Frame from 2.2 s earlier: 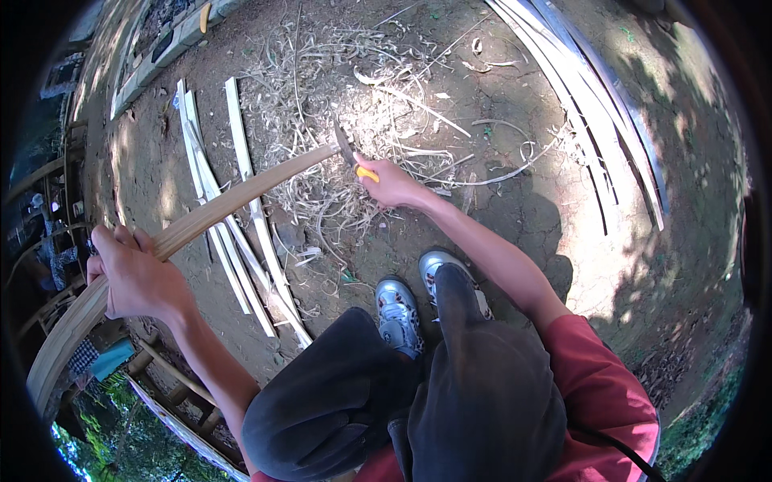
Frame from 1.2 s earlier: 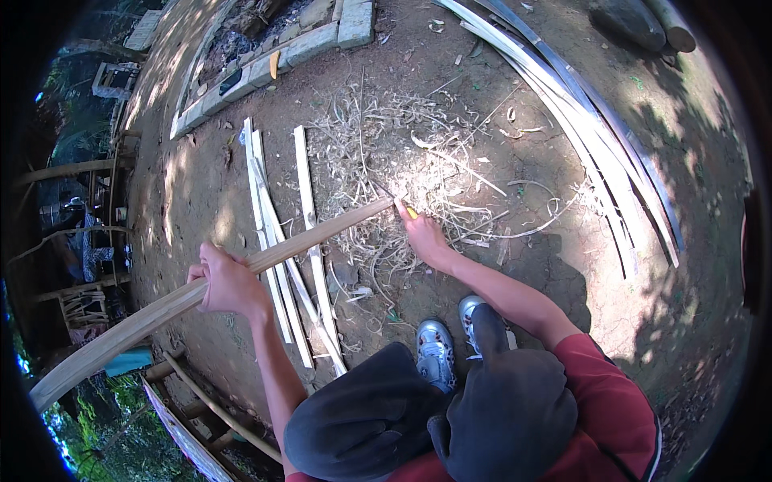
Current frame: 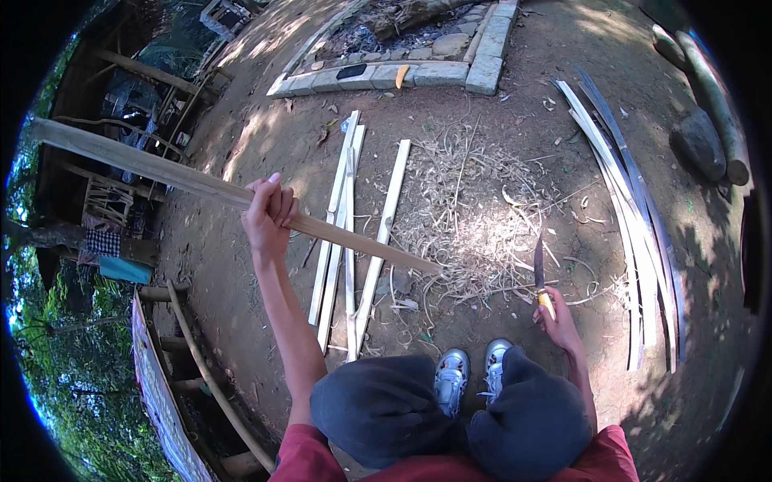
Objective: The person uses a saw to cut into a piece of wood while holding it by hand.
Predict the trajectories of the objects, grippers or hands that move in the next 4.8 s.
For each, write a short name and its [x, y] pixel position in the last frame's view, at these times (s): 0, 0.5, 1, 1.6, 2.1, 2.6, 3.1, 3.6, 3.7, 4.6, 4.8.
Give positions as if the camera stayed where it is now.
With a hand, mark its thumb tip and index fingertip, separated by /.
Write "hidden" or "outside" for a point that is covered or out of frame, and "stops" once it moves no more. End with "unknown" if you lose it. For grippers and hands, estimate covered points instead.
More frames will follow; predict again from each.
long bamboo strip: [259, 201] [289, 178] [425, 177] [461, 216] [457, 227] [411, 257] [382, 254] [402, 219] [398, 212] [392, 230] [375, 236]
knife with yellow handle: [540, 284] [538, 237] [526, 107] [515, 165] [523, 170] [540, 204] [524, 245] [486, 221] [475, 216] [437, 231] [422, 238]
left hand: [266, 173]/[260, 208] [292, 154]/[291, 199] [427, 237]/[401, 270] [430, 270]/[446, 301] [370, 328]/[408, 330] [305, 292]/[314, 307] [258, 248]/[272, 278] [240, 206]/[271, 231] [233, 192]/[263, 222] [256, 233]/[279, 264] [233, 247]/[261, 272]
right hand: [540, 307]/[542, 289] [536, 265]/[537, 243] [479, 166]/[504, 148] [462, 194]/[482, 178] [479, 190]/[503, 181] [506, 200]/[520, 201] [527, 243]/[522, 243] [488, 252]/[497, 203] [480, 252]/[484, 201] [462, 278]/[438, 231] [451, 289]/[429, 236]

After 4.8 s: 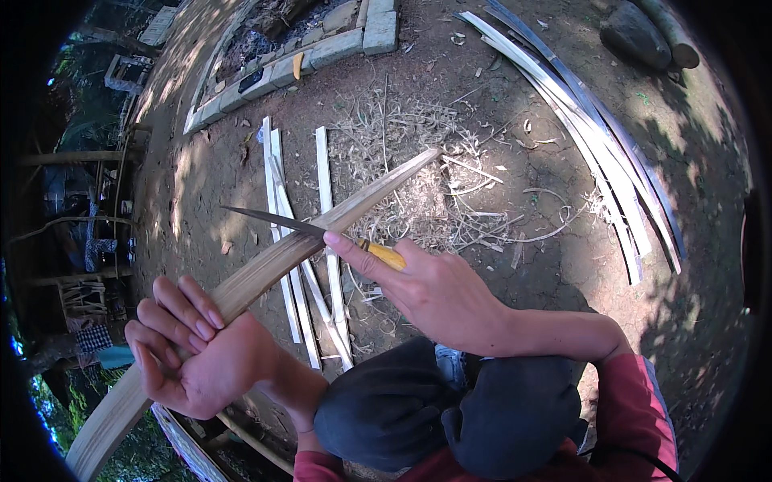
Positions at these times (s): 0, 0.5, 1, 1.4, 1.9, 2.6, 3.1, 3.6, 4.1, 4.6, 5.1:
long bamboo strip: [265, 266] [267, 254] [267, 258] [272, 259] [271, 256] [291, 246] [293, 228] [288, 240] [276, 220] [302, 193] [298, 181]
knife with yellow handle: [335, 237] [343, 223] [344, 236] [369, 216] [351, 235] [369, 219] [377, 194] [358, 217] [386, 205] [404, 176] [365, 175]
left hand: [130, 345]/[168, 353] [138, 326]/[178, 342] [141, 335]/[179, 350] [144, 328]/[186, 338] [135, 320]/[180, 330] [146, 330]/[185, 328] [155, 313]/[182, 312] [164, 327]/[184, 317] [127, 303]/[162, 275] [115, 294]/[162, 247] [91, 273]/[160, 237]
right hand: [393, 279]/[338, 235] [396, 270]/[347, 221] [396, 290]/[345, 245] [410, 275]/[368, 229] [408, 279]/[363, 231] [409, 272]/[379, 211] [413, 255]/[382, 201] [413, 260]/[373, 211] [425, 252]/[414, 189] [451, 222]/[412, 167] [434, 226]/[406, 167]

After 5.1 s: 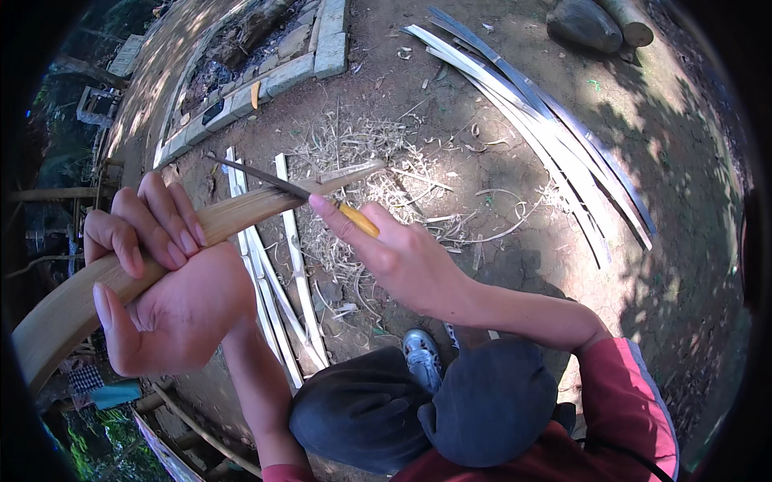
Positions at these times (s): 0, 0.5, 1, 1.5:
long bamboo strip: [235, 214] [241, 209] [236, 226] [236, 232]
knife with yellow handle: [316, 199] [344, 190] [332, 206] [334, 199]
left hand: [98, 286]/[144, 261] [99, 293]/[137, 265] [91, 258]/[135, 273] [96, 264]/[138, 282]
right hand: [385, 239]/[351, 188] [381, 239]/[362, 184] [384, 247]/[336, 203] [369, 241]/[330, 200]

